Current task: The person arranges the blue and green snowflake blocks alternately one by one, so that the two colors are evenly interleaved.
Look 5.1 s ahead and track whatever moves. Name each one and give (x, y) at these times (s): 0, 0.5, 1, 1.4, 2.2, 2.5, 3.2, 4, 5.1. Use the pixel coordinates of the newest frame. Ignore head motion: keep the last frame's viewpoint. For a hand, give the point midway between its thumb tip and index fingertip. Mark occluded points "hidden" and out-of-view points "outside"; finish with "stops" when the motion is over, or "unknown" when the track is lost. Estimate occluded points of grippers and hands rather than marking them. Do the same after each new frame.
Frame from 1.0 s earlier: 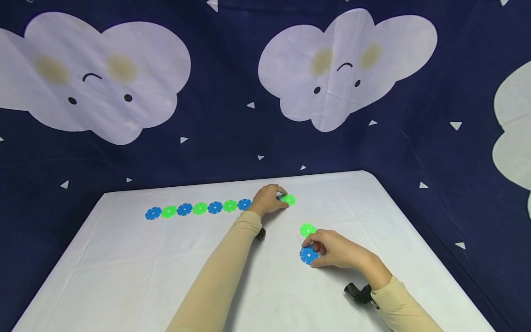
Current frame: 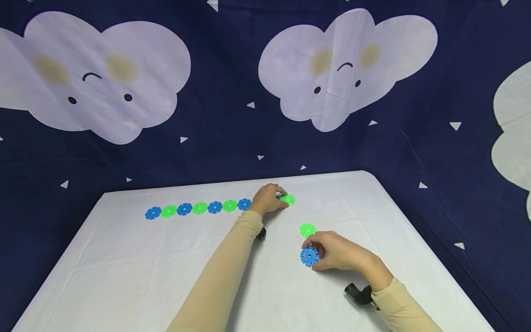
blue snowflake block: (309, 256) (319, 222) (320, 205) (317, 201) (308, 199) (303, 199) stops
right hand: (309, 260) (317, 227) (320, 208) (316, 204) (306, 202) (302, 202) (301, 201) (301, 201) (310, 202)

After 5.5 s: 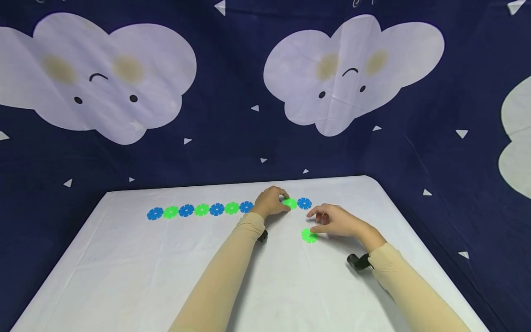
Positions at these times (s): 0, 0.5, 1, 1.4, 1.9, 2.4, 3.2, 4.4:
green snowflake block: (309, 235) (309, 235) (311, 236) (312, 235) (317, 237) (321, 231) (328, 208) (319, 202)
left hand: (290, 204) (290, 204) (293, 203) (301, 202) (305, 204) stops
right hand: (311, 225) (309, 239) (312, 238) (313, 237) (317, 241) (321, 234) (328, 209) (319, 203)

